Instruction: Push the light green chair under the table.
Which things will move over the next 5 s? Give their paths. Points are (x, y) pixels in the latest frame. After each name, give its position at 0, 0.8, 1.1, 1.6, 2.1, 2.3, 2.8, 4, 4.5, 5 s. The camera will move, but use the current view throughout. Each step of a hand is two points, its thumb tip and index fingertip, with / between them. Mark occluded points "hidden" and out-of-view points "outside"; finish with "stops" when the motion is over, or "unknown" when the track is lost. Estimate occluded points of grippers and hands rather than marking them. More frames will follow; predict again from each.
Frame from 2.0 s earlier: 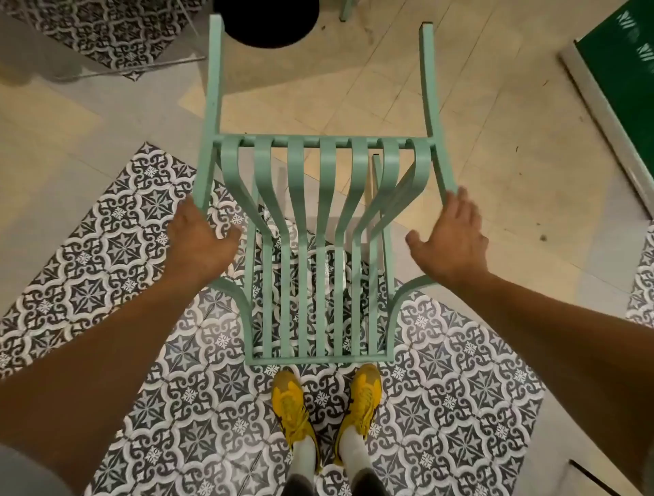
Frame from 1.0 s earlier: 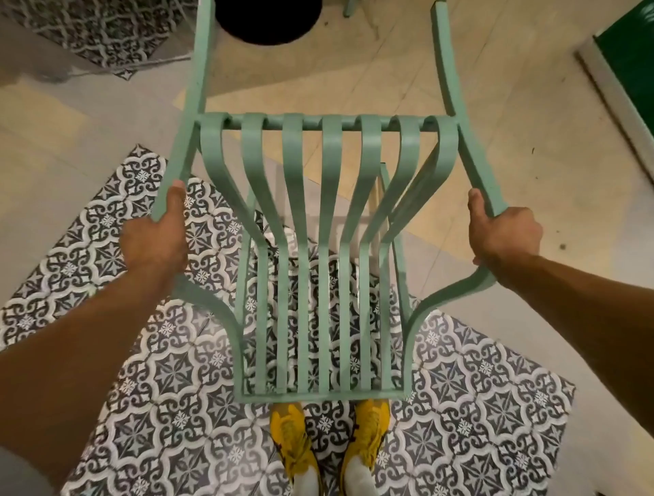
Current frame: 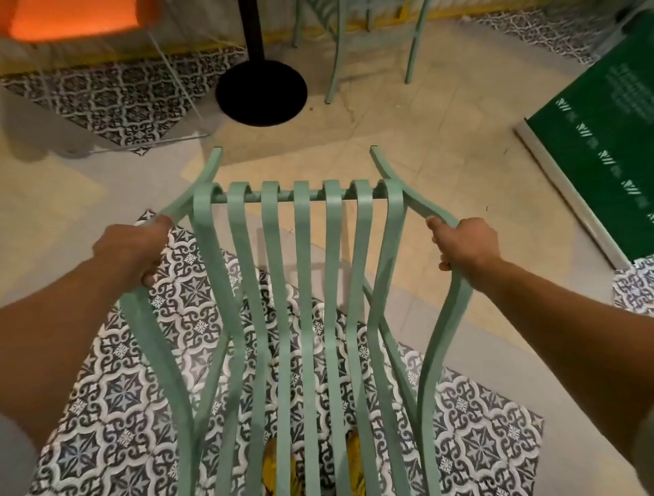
light green slatted armchair: (307, 317) (303, 292) (304, 283) (305, 299) (315, 358) (314, 349) (317, 342) (304, 325) (305, 320) (314, 335)
left hand: (167, 213)/(153, 251) (169, 178)/(168, 205) (180, 248)/(177, 259) (174, 270)/(168, 278) (179, 309)/(175, 324) (181, 305)/(178, 314) (191, 259)/(181, 273) (185, 295)/(177, 352) (197, 351)/(166, 349) outside/(286, 447)
right hand: (430, 216)/(440, 242) (436, 235)/(441, 252) (432, 201)/(429, 214) (418, 304)/(416, 317) (446, 336)/(445, 352) (444, 327)/(447, 340) (443, 325)/(459, 353) (412, 274)/(429, 296) (402, 304)/(430, 291) outside/(420, 440)

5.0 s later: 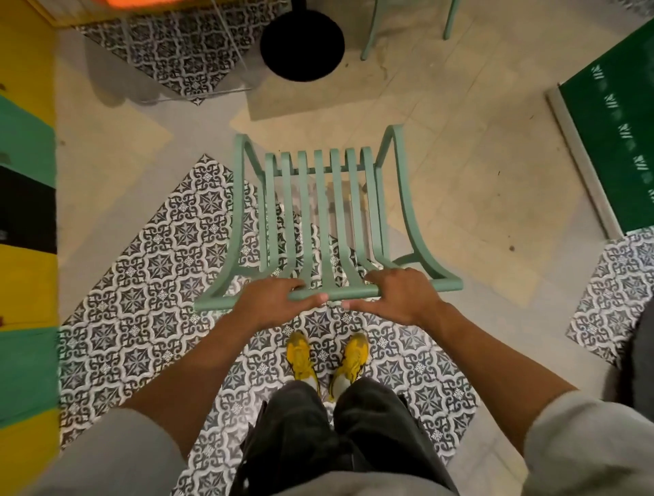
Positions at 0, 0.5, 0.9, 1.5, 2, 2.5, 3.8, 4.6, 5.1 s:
light green slatted armchair: (325, 233) (331, 225) (330, 208) (321, 147) (328, 114) (345, 68) outside outside outside
left hand: (330, 295)/(307, 287) (304, 296)/(307, 274) (301, 276)/(305, 257) (307, 212)/(306, 197) (309, 177)/(310, 165) (316, 127)/(324, 117) (303, 26)/(307, 23) (312, 24)/(311, 22) (306, 15)/(313, 13)
right hand: (345, 305)/(375, 293) (359, 290)/(371, 274) (360, 268)/(370, 254) (364, 202)/(362, 191) (371, 165)/(367, 158) (380, 114)/(375, 107) (362, 21)/(359, 19) (365, 16)/(365, 15) (387, 7)/(390, 11)

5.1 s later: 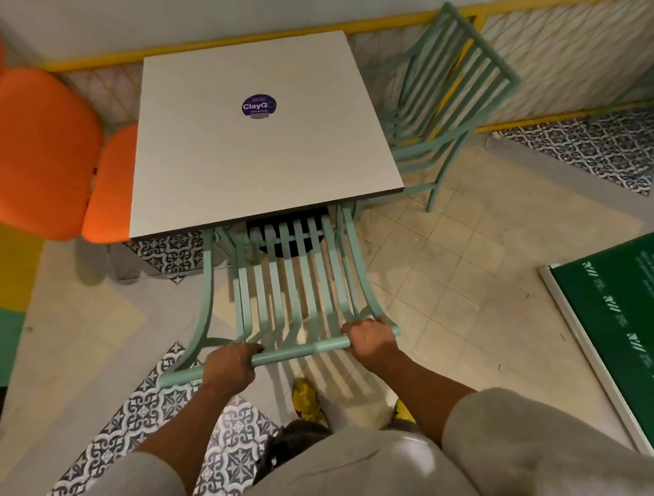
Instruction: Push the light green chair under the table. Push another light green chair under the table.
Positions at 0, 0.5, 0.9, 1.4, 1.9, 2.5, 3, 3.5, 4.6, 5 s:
light green slatted armchair: (291, 299) (288, 295) (388, 205) stops
light green slatted armchair: (431, 112) (431, 112) (431, 112) (431, 112) (431, 112) (431, 112) (426, 94) (415, 106) (412, 115) (400, 117)
left hand: (251, 363)/(263, 344) (348, 338)/(337, 306) (492, 291)/(473, 269) (526, 219)/(506, 211) (543, 155)/(523, 156) (542, 79)/(522, 86) (515, 58)/(488, 67) (497, 51)/(474, 71) (495, 71)/(484, 75) (487, 73)/(474, 75)
right hand: (347, 337)/(351, 328) (436, 323)/(429, 305) (536, 294)/(530, 279) (579, 219)/(575, 212) (574, 143)/(566, 139) (554, 51)/(541, 46) (499, 24)/(481, 22) (471, 18)/(461, 23) (472, 22)/(460, 31) (465, 23)/(453, 31)

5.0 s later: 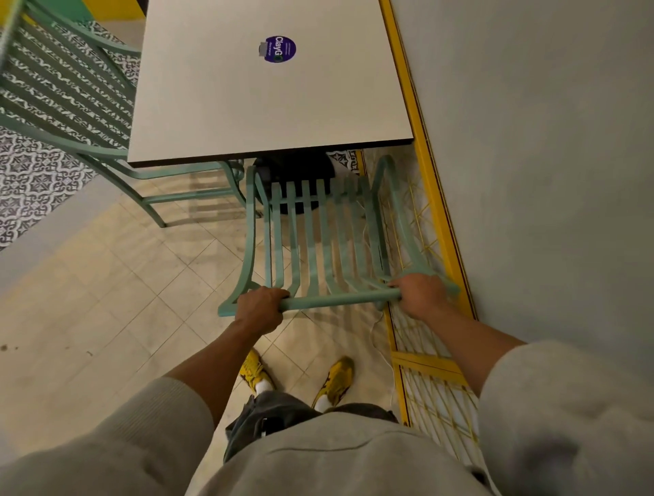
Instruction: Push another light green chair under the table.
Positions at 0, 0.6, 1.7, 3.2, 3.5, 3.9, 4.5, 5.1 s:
light green slatted armchair: (90, 125) (90, 125) (90, 125) (90, 125) (49, 61) (75, 80) (81, 75) (69, 67)
light green slatted armchair: (329, 248) (326, 245) (116, 114) stops
left hand: (279, 307)/(288, 293) (286, 305)/(284, 289) (71, 347)/(52, 321) outside outside outside (6, 28)/(34, 29) (13, 23)/(30, 33)
right hand: (396, 299)/(387, 281) (390, 302)/(394, 284) (129, 311)/(149, 270) outside outside outside/(9, 83) outside/(21, 97) outside/(7, 91)

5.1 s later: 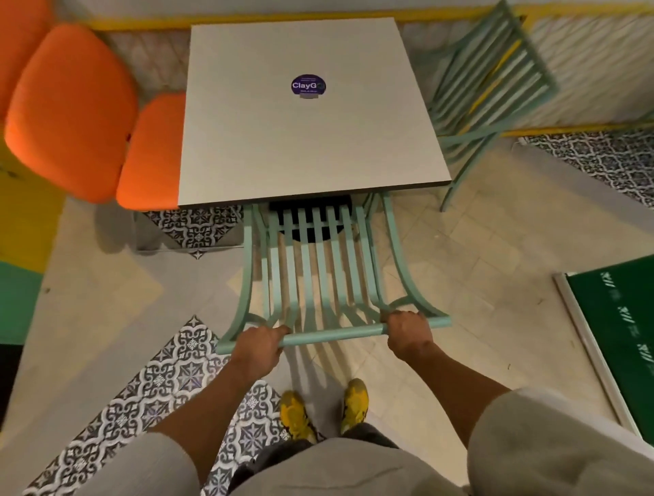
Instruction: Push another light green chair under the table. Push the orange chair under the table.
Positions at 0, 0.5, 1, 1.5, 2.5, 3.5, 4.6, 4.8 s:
light green slatted armchair: (325, 281) (324, 279) (323, 274) (323, 275) (299, 284) stops
left hand: (281, 342)/(287, 325) (277, 332)/(289, 318) (277, 331)/(282, 321) (284, 335)/(279, 328) (118, 333)/(92, 301) outside outside outside
right hand: (394, 324)/(388, 319) (393, 321)/(387, 313) (394, 319)/(393, 311) (382, 329)/(388, 310) (151, 289)/(173, 260) outside outside outside

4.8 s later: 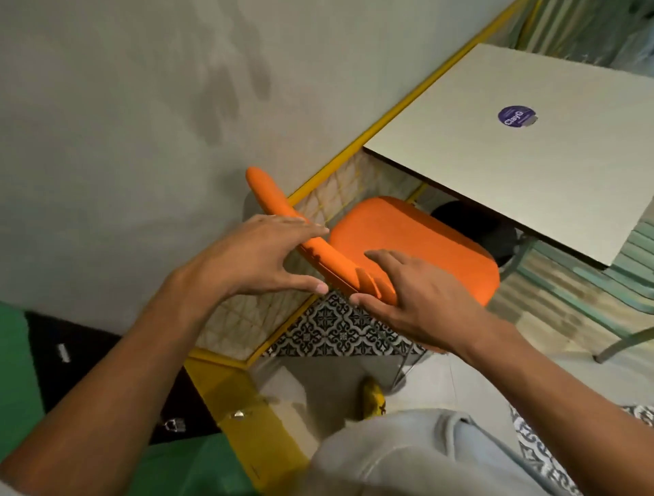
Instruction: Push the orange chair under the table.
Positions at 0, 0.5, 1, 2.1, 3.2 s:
orange padded chair: (373, 261) (376, 263) (368, 260) (387, 253) (388, 244)
left hand: (329, 289)/(327, 226) (285, 227)/(303, 198) (284, 229)/(295, 211) (307, 227)/(308, 207) (309, 213)/(305, 197)
right hand: (350, 296)/(363, 246) (303, 259)/(337, 237) (309, 262)/(351, 263) (346, 264)/(384, 275) (343, 248)/(383, 262)

